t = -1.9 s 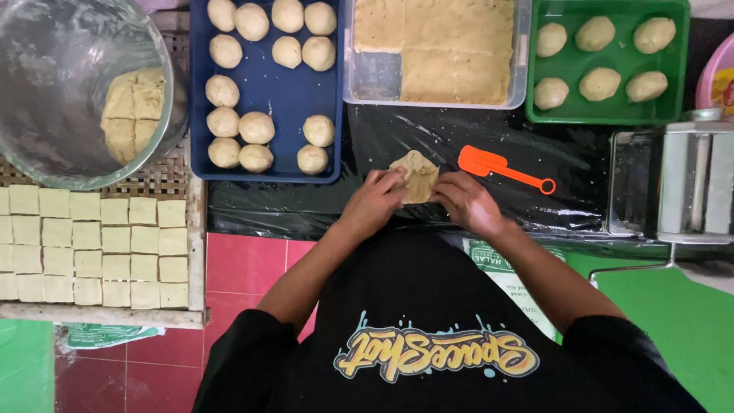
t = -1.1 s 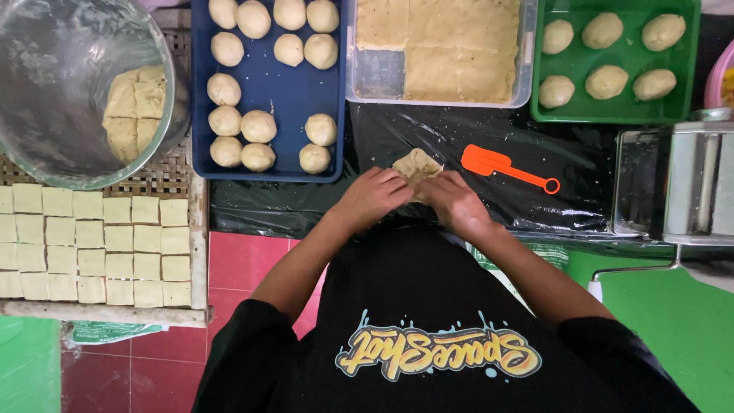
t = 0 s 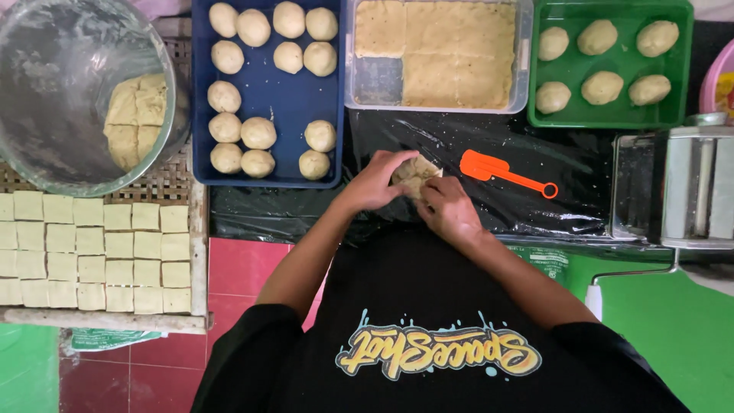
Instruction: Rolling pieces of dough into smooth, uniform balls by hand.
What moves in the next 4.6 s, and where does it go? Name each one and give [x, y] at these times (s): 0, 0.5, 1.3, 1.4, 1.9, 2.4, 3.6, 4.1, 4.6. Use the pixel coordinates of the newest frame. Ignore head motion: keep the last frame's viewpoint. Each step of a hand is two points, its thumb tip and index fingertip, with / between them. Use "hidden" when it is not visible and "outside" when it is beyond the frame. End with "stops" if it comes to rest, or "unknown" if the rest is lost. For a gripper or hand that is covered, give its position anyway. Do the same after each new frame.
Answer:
left hand: [409, 193]/[417, 155] [412, 195]/[415, 152] [413, 191]/[403, 158] [414, 191]/[403, 159] [414, 188]/[411, 158] [396, 186]/[398, 169] [408, 208]/[405, 164] [413, 203]/[402, 165] [415, 199]/[412, 160]
right hand: [417, 199]/[422, 194] [419, 186]/[423, 160] [430, 195]/[431, 160] [428, 191]/[429, 158] [424, 186]/[418, 169] [426, 186]/[423, 174] [423, 186]/[414, 158] [423, 188]/[411, 174] [422, 192]/[427, 159]

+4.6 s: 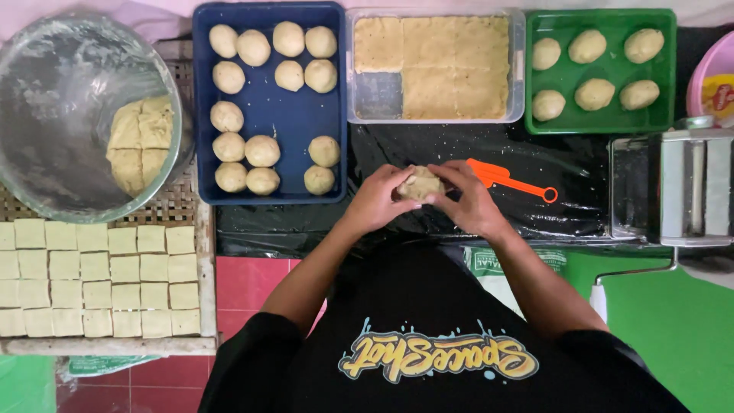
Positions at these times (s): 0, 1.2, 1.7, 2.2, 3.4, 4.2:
pale dough piece: [421, 185] [403, 191] [444, 202] [476, 195] [465, 175] [447, 178]
left hand: [420, 207]/[415, 169] [379, 161]/[383, 160] [431, 170]/[442, 163] [477, 181]/[482, 172] [450, 143]/[467, 139] [433, 133]/[455, 115]
right hand: [427, 200]/[431, 168] [435, 177]/[435, 156] [467, 176]/[449, 178] [517, 178]/[500, 158] [499, 171]/[476, 132] [446, 171]/[441, 160]

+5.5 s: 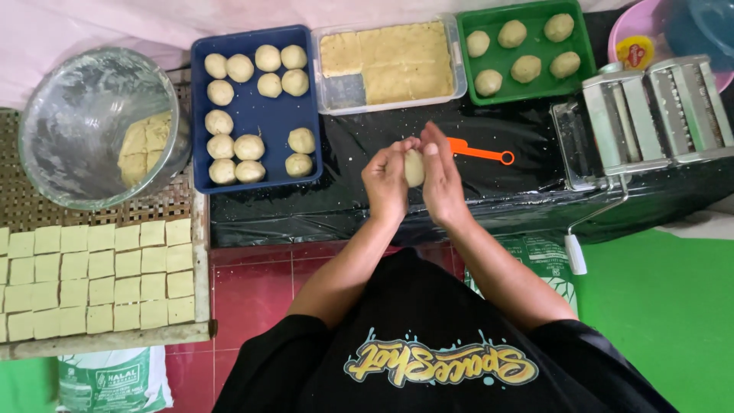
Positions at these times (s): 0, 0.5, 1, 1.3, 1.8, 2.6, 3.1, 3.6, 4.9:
left hand: [404, 142]/[414, 147] [404, 149]/[422, 130] [414, 154]/[417, 142] [402, 150]/[409, 142] [407, 152]/[411, 129] [408, 152]/[419, 132] [395, 148]/[413, 136] [397, 150]/[402, 126] [409, 138]/[418, 123]
right hand: [434, 146]/[429, 123] [426, 155]/[414, 156] [436, 152]/[430, 137] [413, 161]/[411, 138] [435, 151]/[418, 149] [430, 160]/[424, 140] [425, 159]/[418, 140] [418, 162]/[407, 155] [426, 145]/[410, 159]

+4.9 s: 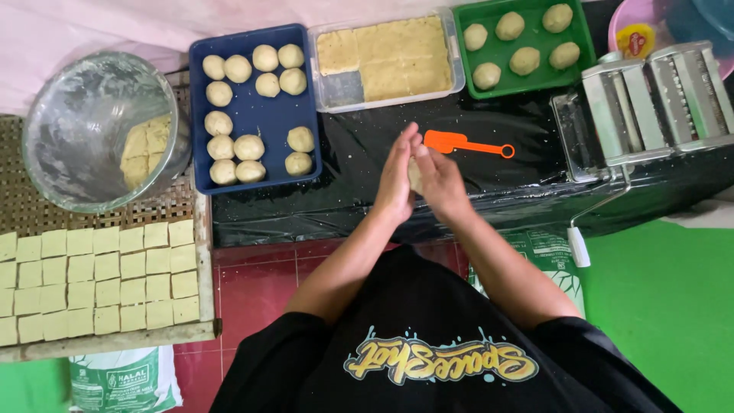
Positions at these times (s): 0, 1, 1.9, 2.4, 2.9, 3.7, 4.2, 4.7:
pale dough piece: [415, 174] [412, 179] [419, 175] [433, 180] [421, 172] [418, 161] [424, 170] [423, 164]
left hand: [405, 140]/[413, 124] [400, 138]/[410, 126] [400, 135]/[402, 116] [413, 137]/[429, 132] [409, 146]/[411, 127] [403, 136]/[405, 116] [407, 127]/[421, 109] [405, 139]/[418, 120]
right hand: [421, 146]/[406, 161] [411, 149]/[402, 135] [415, 149]/[412, 151] [459, 129]/[440, 113] [420, 145]/[415, 150] [451, 149]/[438, 118] [422, 147]/[416, 149] [469, 140]/[459, 107]

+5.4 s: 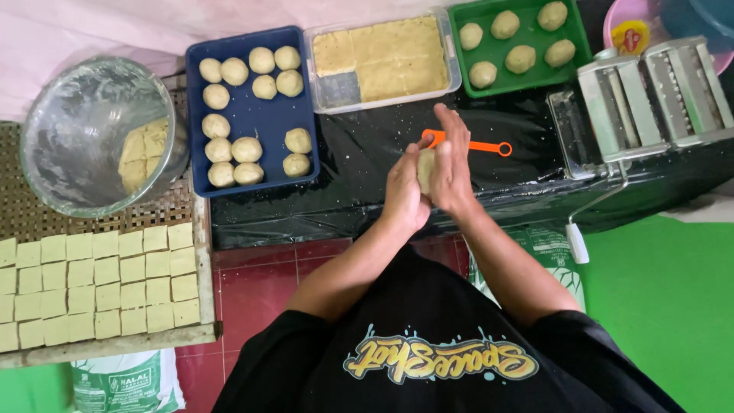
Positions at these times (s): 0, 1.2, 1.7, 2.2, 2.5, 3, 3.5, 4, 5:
pale dough piece: [427, 171] [422, 180] [422, 177] [421, 182] [417, 179] [426, 176] [415, 180] stops
left hand: [414, 146]/[431, 139] [404, 133]/[409, 129] [441, 185]/[435, 162] [427, 189]/[405, 138] [438, 192]/[425, 163] [428, 190]/[420, 163] [424, 203]/[417, 162] [422, 201]/[416, 165] [424, 200]/[421, 172]
right hand: [447, 147]/[437, 110] [414, 207]/[410, 149] [412, 193]/[421, 166] [414, 192]/[409, 172] [410, 194]/[410, 167] [421, 197]/[421, 171] [420, 210]/[411, 151] [414, 198]/[417, 176] [410, 211]/[407, 179]

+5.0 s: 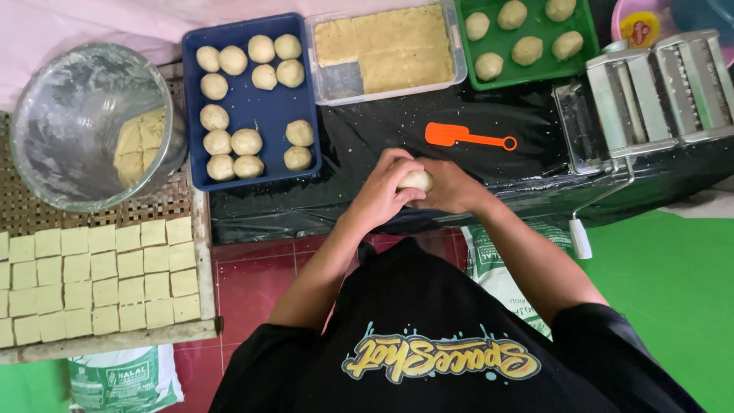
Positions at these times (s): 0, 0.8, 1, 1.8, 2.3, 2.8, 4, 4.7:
pale dough piece: [415, 180] [407, 181] [406, 183] [409, 184] [404, 186] [403, 195] [446, 170] [427, 171]
left hand: [426, 196]/[423, 167] [425, 203]/[418, 151] [417, 195]/[414, 170] [416, 197]/[415, 172] [412, 197]/[407, 177] [408, 206]/[406, 194] [380, 149]/[396, 161] [400, 153]/[407, 157]
right hand: [412, 207]/[408, 174] [418, 194]/[418, 183] [405, 206]/[406, 175] [414, 202]/[417, 180] [408, 195]/[415, 182] [412, 200]/[421, 197] [448, 141]/[429, 159] [430, 151]/[419, 160]

